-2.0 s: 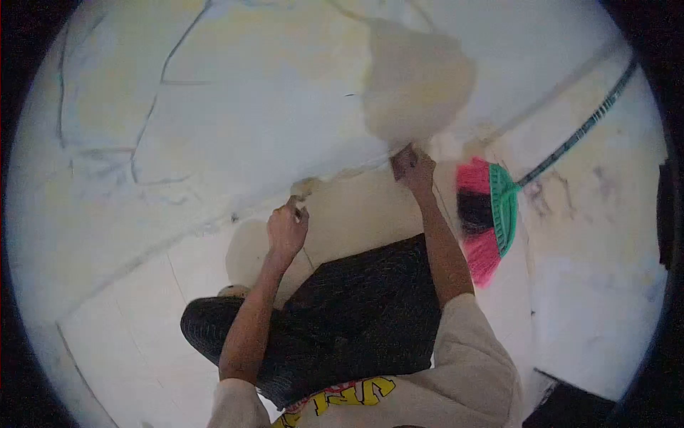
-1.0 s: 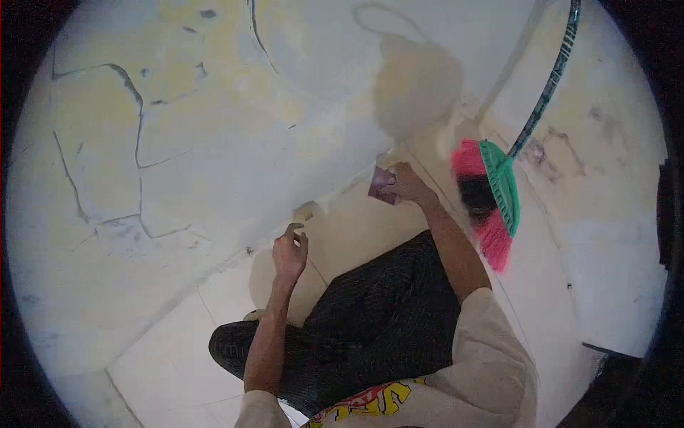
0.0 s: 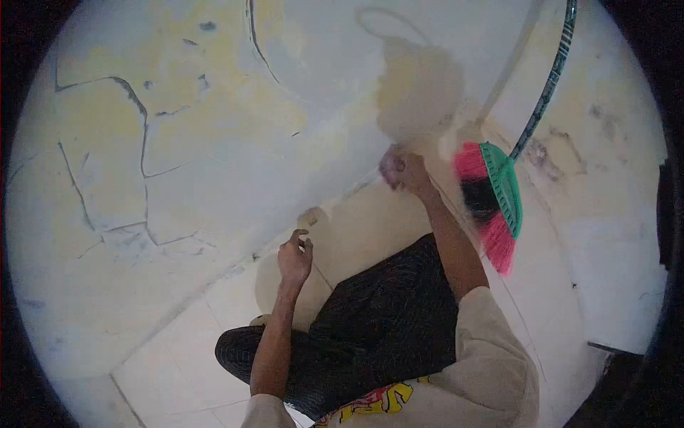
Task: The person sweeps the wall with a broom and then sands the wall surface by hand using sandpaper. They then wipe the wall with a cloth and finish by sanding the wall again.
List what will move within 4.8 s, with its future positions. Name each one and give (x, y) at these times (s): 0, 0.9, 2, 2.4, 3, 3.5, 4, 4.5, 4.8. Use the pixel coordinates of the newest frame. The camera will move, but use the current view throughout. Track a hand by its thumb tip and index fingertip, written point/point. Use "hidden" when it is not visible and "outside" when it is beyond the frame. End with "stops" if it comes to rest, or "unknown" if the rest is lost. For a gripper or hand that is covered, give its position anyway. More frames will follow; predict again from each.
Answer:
reddish-brown sandpaper piece: (392, 167) (406, 153) (414, 158) (404, 185) (414, 151) (407, 151) (401, 165) (397, 167) (401, 162)
right hand: (393, 172)/(397, 155) (401, 156)/(409, 145) (413, 162)/(421, 150) (400, 182)/(406, 174) (418, 149)/(421, 145) (411, 150)/(416, 143) (398, 166)/(408, 154) stops

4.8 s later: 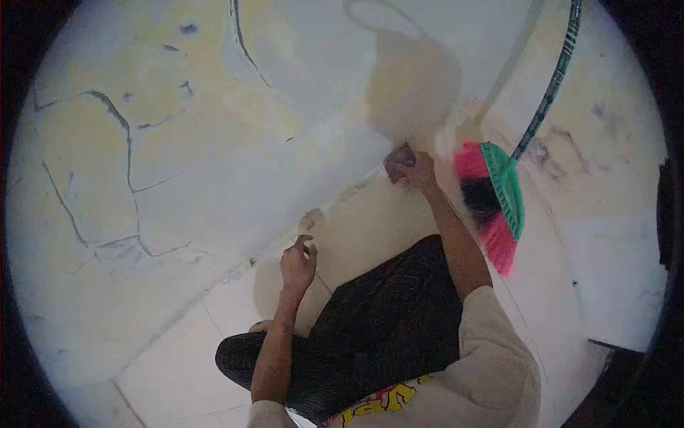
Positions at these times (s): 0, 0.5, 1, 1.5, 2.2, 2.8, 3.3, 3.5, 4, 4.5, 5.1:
reddish-brown sandpaper piece: (400, 163) (410, 157) (410, 158) (392, 166) (389, 171) (381, 175) (385, 171) (374, 184) (374, 184) (355, 196) (364, 188)
right hand: (394, 161)/(404, 156) (400, 155)/(407, 150) (400, 157)/(405, 155) (385, 166)/(392, 162) (385, 167)/(394, 159) (377, 173)/(387, 165) (372, 172)/(381, 166) (372, 181)/(380, 169) (364, 184)/(373, 176) (350, 190)/(358, 186) (357, 186)/(365, 180)

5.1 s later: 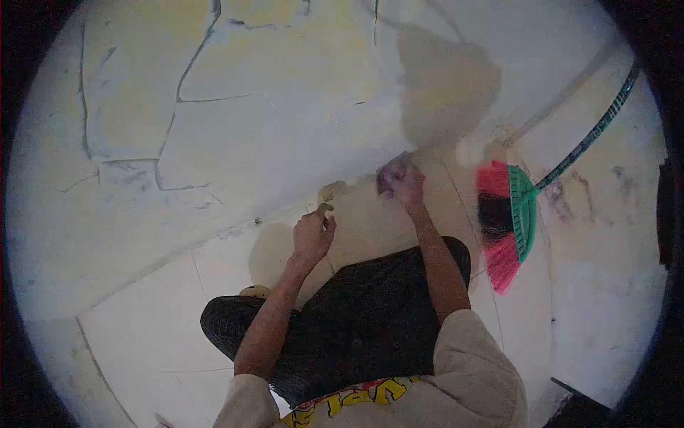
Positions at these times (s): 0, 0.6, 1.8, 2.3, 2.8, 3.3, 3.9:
reddish-brown sandpaper piece: (392, 175) (400, 171) (400, 172) (419, 165) (410, 170) (413, 167) (413, 166)
right hand: (386, 171)/(394, 168) (393, 169)/(401, 161) (400, 165)/(406, 161) (410, 161)/(424, 150) (411, 158)/(418, 155) (410, 165)/(421, 151) (411, 162)/(424, 153)

